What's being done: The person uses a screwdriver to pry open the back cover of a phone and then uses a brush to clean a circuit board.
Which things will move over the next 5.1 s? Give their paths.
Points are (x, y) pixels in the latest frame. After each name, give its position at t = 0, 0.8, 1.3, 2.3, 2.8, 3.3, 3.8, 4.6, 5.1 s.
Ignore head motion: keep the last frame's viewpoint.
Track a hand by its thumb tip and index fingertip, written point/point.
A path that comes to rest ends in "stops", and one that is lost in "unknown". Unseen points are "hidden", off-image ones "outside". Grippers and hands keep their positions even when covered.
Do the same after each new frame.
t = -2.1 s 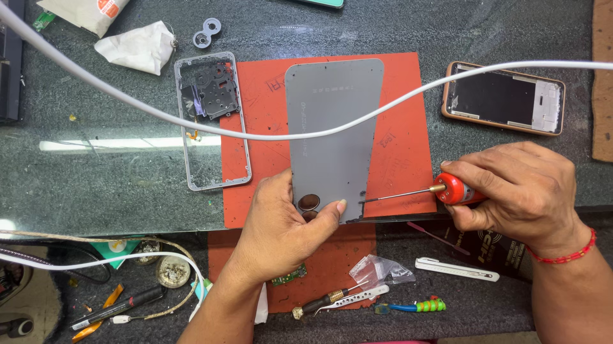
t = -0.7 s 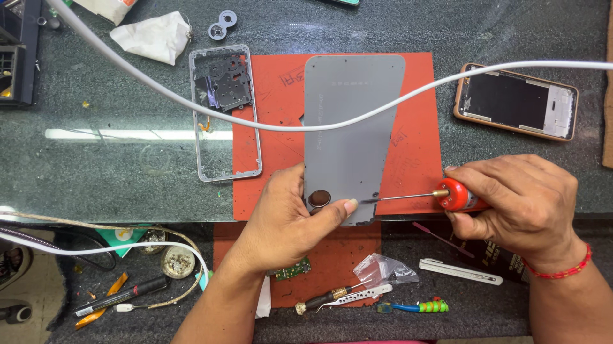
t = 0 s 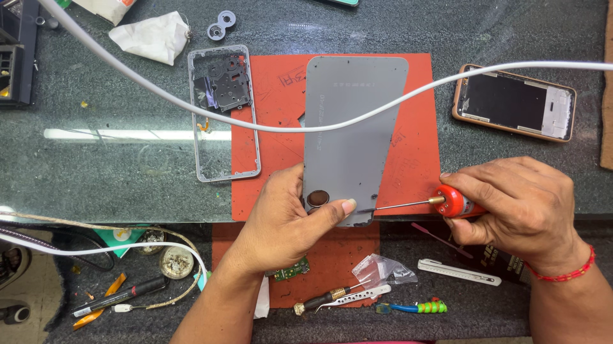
grey phone back cover: (350, 140) (347, 138) (347, 138) (347, 137) (347, 137) (345, 135) (319, 124) (268, 139) (277, 142)
red rotary screwdriver tool with thin metal shaft: (451, 201) (449, 204) (449, 206) (446, 208) (446, 208) (444, 208) (444, 208) (464, 202) (448, 201)
left hand: (348, 205)/(350, 188) (349, 205)/(349, 187) (348, 204)/(349, 185) (348, 203)/(350, 184) (348, 203)/(349, 181) (346, 203)/(347, 182) (339, 191)/(339, 168) (325, 173)/(330, 162) (331, 177)/(338, 170)
right hand: (437, 209)/(448, 180) (443, 204)/(445, 179) (443, 206)/(445, 183) (439, 208)/(442, 186) (440, 211)/(442, 185) (435, 211)/(438, 185) (427, 214)/(439, 184) (446, 216)/(463, 175) (436, 214)/(444, 180)

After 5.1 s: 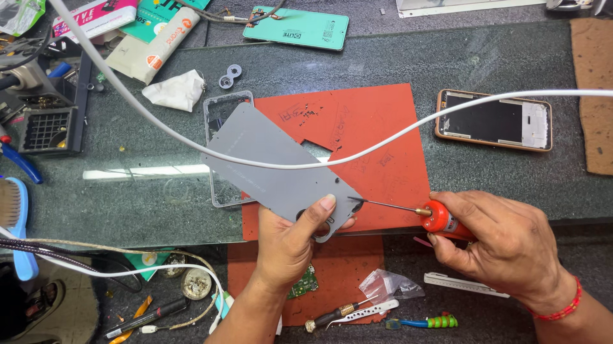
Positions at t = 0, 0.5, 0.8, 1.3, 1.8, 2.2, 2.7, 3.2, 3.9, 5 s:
grey phone back cover: (282, 171) (281, 168) (280, 169) (279, 172) (279, 172) (281, 171) (285, 169) (286, 169) (265, 177) (264, 175)
red rotary screwdriver tool with thin metal shaft: (438, 217) (434, 221) (432, 222) (433, 224) (433, 225) stops
left hand: (328, 199)/(335, 192) (327, 198)/(331, 187) (328, 199)/(332, 188) (325, 197)/(330, 185) (326, 198)/(331, 186) (327, 199)/(333, 190) (330, 200)/(336, 191) (330, 199)/(338, 191) (313, 193)/(322, 186) (313, 195)/(318, 184)
right hand: (428, 230)/(432, 198) (421, 236)/(430, 205) (421, 239)/(428, 207) (424, 236)/(427, 206) (423, 237)/(426, 208) (425, 237)/(426, 210) (424, 240)/(424, 212) (423, 244)/(419, 217) (414, 241)/(423, 203) (415, 237)/(421, 211)

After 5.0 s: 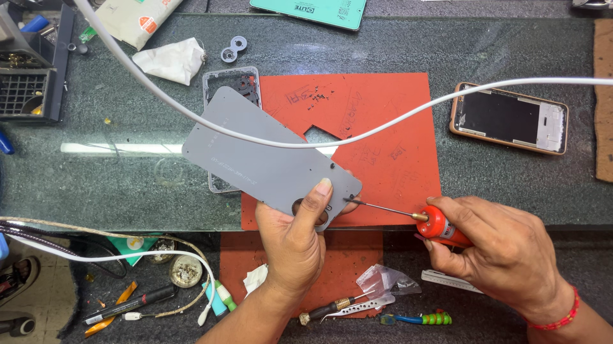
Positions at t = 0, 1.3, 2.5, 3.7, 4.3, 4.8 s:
red rotary screwdriver tool with thin metal shaft: (435, 223) (436, 223) (423, 223) (421, 226) (422, 227) (431, 224)
left hand: (321, 184)/(326, 172) (323, 180)/(326, 172) (317, 185)/(314, 168) (305, 181)/(328, 165) (301, 180)/(325, 160) (300, 181)/(325, 157)
right hand: (420, 232)/(428, 205) (421, 236)/(432, 202) (404, 241)/(420, 200) (404, 243)/(422, 205) (406, 245)/(420, 206) (409, 242)/(423, 201)

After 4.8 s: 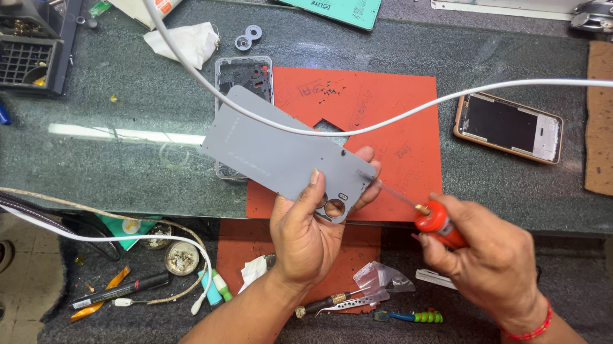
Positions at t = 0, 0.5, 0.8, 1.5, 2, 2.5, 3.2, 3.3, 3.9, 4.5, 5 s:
grey phone back cover: (287, 155) (285, 161) (253, 175) (286, 175) (249, 197) (302, 272) (412, 258) (414, 251) (402, 273) (371, 239) (361, 239)
red rotary screwdriver tool with thin metal shaft: (435, 219) (424, 226) (399, 246) (382, 252) (377, 255) (396, 265) (477, 235) (479, 234) (447, 257) (467, 229) (463, 219)
left hand: (313, 171)/(337, 149) (302, 171)/(317, 124) (283, 179)/(311, 145) (246, 188)/(334, 175) (235, 182)/(300, 187) (301, 220)/(319, 239) (402, 233)/(384, 220) (394, 225)/(385, 220) (409, 227)/(392, 228) (382, 209)/(393, 195) (372, 208)/(387, 191)
right hand: (413, 236)/(428, 197) (405, 238)/(421, 203) (388, 260)/(396, 220) (371, 275)/(377, 231) (372, 279)/(372, 237) (413, 282)/(370, 261) (488, 260)/(452, 222) (491, 259)/(453, 221) (456, 284)/(429, 240) (475, 252)/(446, 209) (453, 232)/(463, 199)

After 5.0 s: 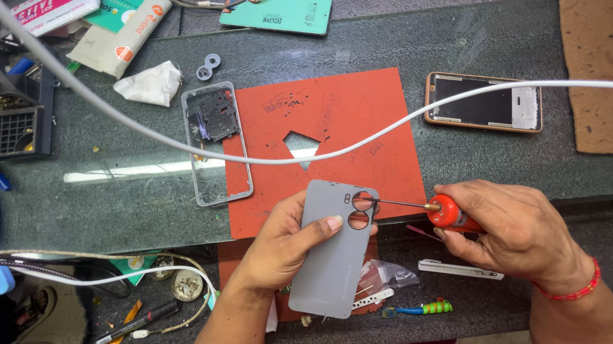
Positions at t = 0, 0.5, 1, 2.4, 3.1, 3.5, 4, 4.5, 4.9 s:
red rotary screwdriver tool with thin metal shaft: (445, 212) (446, 210) (445, 216) (441, 220) (441, 217) (442, 220) (443, 223) (443, 224) (438, 224)
right hand: (437, 227)/(442, 192) (438, 226)/(440, 192) (440, 235)/(440, 197) (433, 239)/(433, 204) (433, 236)/(436, 199) (434, 239)/(436, 205) (437, 243)/(437, 202) (437, 242)/(434, 209) (432, 241)/(432, 206)

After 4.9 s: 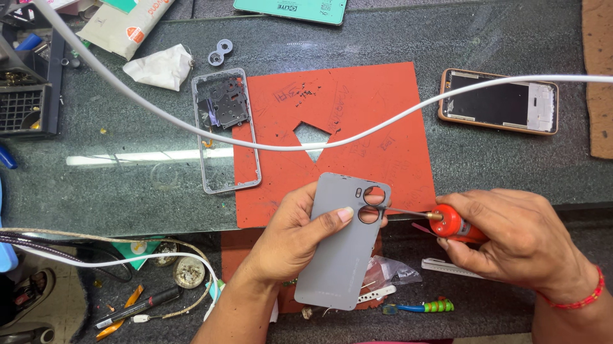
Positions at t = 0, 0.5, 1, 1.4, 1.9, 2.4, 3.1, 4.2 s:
red rotary screwdriver tool with thin metal shaft: (447, 221) (448, 221) (447, 223) (446, 224) (445, 222) (443, 227) (449, 212) (435, 225)
right hand: (440, 237)/(442, 202) (436, 239)/(440, 201) (440, 240)/(442, 202) (440, 244)/(440, 213) (436, 242)/(442, 203) (436, 245)/(435, 208) (435, 228)/(441, 195) (422, 240)/(426, 208)

